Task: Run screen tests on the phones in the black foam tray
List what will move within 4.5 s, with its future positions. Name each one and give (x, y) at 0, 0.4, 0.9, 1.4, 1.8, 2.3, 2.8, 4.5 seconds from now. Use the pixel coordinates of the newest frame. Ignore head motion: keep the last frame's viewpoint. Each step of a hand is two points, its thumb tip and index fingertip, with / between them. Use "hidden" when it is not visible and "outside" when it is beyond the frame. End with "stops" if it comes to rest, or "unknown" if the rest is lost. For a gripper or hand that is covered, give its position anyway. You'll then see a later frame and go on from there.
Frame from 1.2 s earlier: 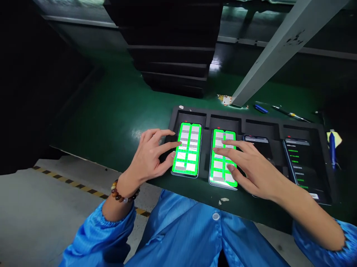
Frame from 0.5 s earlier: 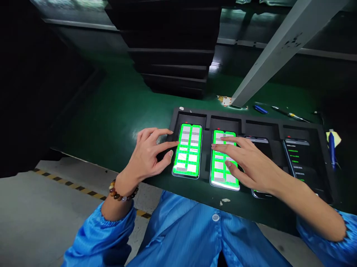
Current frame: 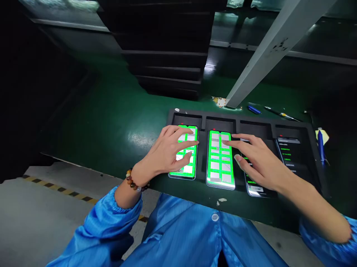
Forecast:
left hand: (188, 152)/(196, 144) (171, 146)/(178, 140) (178, 143)/(184, 135) (191, 144)/(198, 136) (190, 143)/(197, 131) (172, 147)/(181, 139) (169, 148)/(171, 132) (154, 148)/(155, 136)
right hand: (236, 157)/(224, 143) (229, 152)/(217, 140) (234, 151)/(222, 138) (237, 150)/(225, 138) (241, 150)/(228, 138) (230, 164)/(216, 154) (329, 167)/(322, 145) (322, 187)/(310, 163)

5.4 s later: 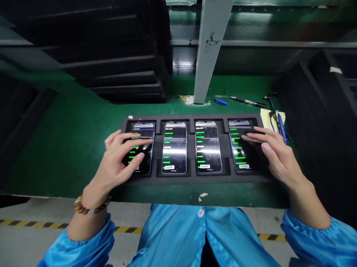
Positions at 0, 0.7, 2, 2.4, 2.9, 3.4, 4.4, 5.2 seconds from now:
left hand: (144, 155)/(151, 142) (138, 150)/(149, 144) (153, 146)/(164, 134) (128, 156)/(139, 148) (126, 151)/(136, 142) (117, 157)/(131, 145) (122, 150)/(133, 139) (127, 151)/(134, 139)
right hand: (261, 146)/(246, 136) (222, 151)/(209, 142) (242, 158)/(228, 147) (186, 162)/(174, 156) (185, 151)/(174, 146) (186, 154)/(173, 147) (256, 152)/(242, 142) (224, 157)/(212, 144)

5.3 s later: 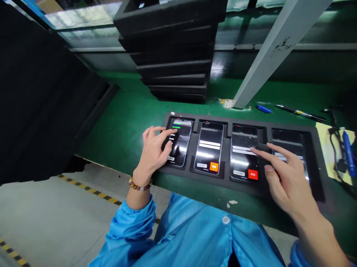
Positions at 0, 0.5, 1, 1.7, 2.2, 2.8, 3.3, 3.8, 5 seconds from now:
blue-edged smartphone: (244, 152) (244, 152) (244, 152) (244, 152) (244, 152) (244, 152) (244, 152) (253, 153) (255, 150)
blue-edged smartphone: (291, 159) (291, 159) (291, 159) (291, 159) (293, 161) (303, 161) (301, 158) stops
left hand: (171, 141)/(176, 131) (169, 144)/(176, 135) (171, 146)/(177, 138) (175, 139)/(172, 129) (178, 137)/(177, 131) (171, 138)/(169, 128) (178, 142)/(174, 130) (181, 145)/(176, 131) (214, 156)/(203, 135)
right hand: (265, 167)/(253, 151) (231, 159)/(220, 147) (302, 168)/(289, 149) (278, 161)/(306, 142) (289, 164)/(298, 148) (295, 156)/(337, 141) (246, 148)/(274, 119) (240, 142)/(251, 115) (308, 199)/(302, 181)

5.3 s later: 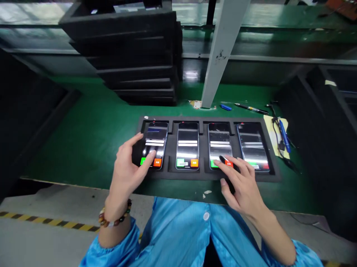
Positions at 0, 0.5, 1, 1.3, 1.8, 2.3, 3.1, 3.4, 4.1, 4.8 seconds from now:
black foam tray: (204, 147) (204, 147) (204, 147) (204, 147) (204, 147) (204, 147) (204, 147) (203, 140) (174, 142) (195, 141)
left hand: (154, 152)/(143, 135) (145, 156)/(136, 140) (143, 147)/(138, 136) (142, 144)/(138, 135) (146, 136)/(145, 127) (151, 129)/(148, 119) (148, 128)/(143, 116) (151, 127)/(142, 115) (139, 130)/(122, 115) (161, 124)/(145, 108)
right hand: (224, 180)/(215, 161) (217, 173)/(207, 153) (233, 178)/(221, 162) (259, 165)/(250, 150) (260, 158)/(251, 146) (232, 148)/(224, 133) (245, 143)/(240, 130) unknown

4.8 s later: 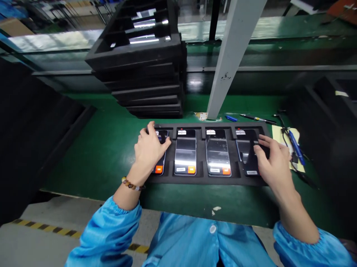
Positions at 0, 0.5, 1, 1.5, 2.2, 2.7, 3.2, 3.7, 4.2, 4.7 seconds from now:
left hand: (169, 137)/(153, 123) (167, 139)/(153, 122) (176, 140)/(170, 118) (171, 141)/(161, 119) (193, 139)/(199, 123) (194, 140)/(198, 127) (162, 137)/(156, 126) (147, 145)/(150, 141) (150, 146)/(155, 140) (175, 157)/(183, 151)
right hand: (256, 146)/(257, 137) (261, 144)/(258, 139) (225, 145)/(224, 135) (224, 143)/(224, 134) (221, 144)/(220, 137) (220, 144)/(223, 137) (270, 149)/(267, 136) (272, 154)/(258, 145) (266, 153)/(257, 141) (240, 156)/(226, 146)

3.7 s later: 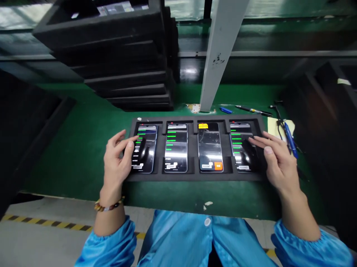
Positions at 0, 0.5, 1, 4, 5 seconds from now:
blue-edged smartphone: (144, 149) (144, 149) (144, 149) (153, 155) (153, 153)
blue-edged smartphone: (176, 148) (176, 148) (176, 148) (176, 148) (191, 144)
blue-edged smartphone: (210, 147) (210, 147) (210, 147) (210, 147) (218, 148)
blue-edged smartphone: (244, 147) (244, 147) (244, 147) (260, 159) (260, 162)
left hand: (132, 143)/(137, 137) (136, 143)/(142, 136) (164, 155)/(173, 147) (151, 143)/(145, 137) (196, 132)/(192, 129)
right hand: (265, 149)/(252, 139) (260, 148)/(251, 135) (232, 151)/(218, 142) (278, 157)/(277, 143) (231, 134)/(211, 131)

